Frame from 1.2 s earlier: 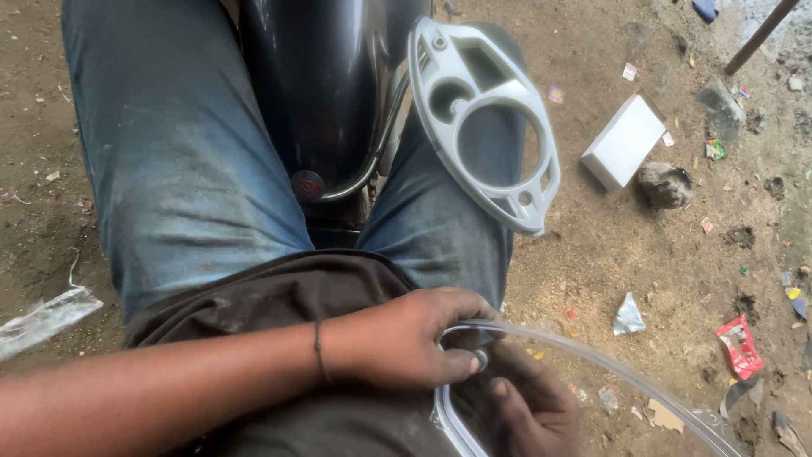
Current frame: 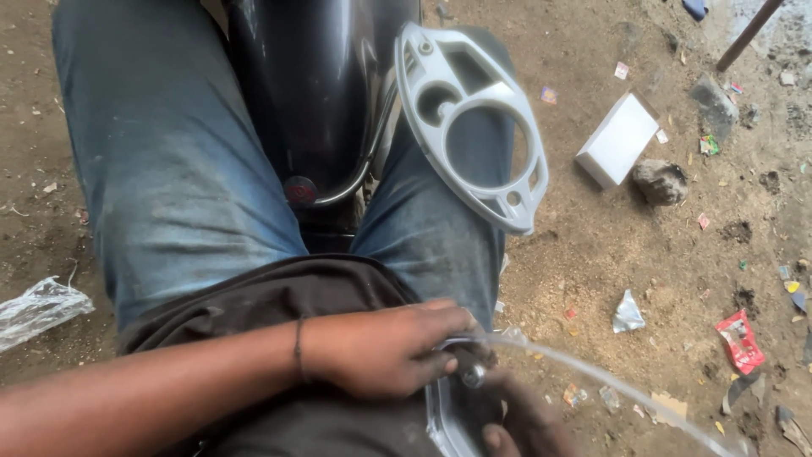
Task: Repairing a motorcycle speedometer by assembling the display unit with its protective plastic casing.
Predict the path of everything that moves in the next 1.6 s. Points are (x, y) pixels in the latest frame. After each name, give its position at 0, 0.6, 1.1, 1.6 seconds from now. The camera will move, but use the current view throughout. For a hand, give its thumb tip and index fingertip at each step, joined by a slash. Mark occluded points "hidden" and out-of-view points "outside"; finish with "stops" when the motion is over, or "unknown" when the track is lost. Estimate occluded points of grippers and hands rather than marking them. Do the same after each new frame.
clear plastic speedometer cover: (565, 413) (590, 396) (440, 420) (328, 434)
left hand: (453, 373)/(483, 357) (452, 365)/(462, 354) (434, 398)/(456, 395) (451, 428)/(478, 416)
right hand: (491, 417)/(486, 374) (490, 423)/(486, 368) outside/(485, 445) outside

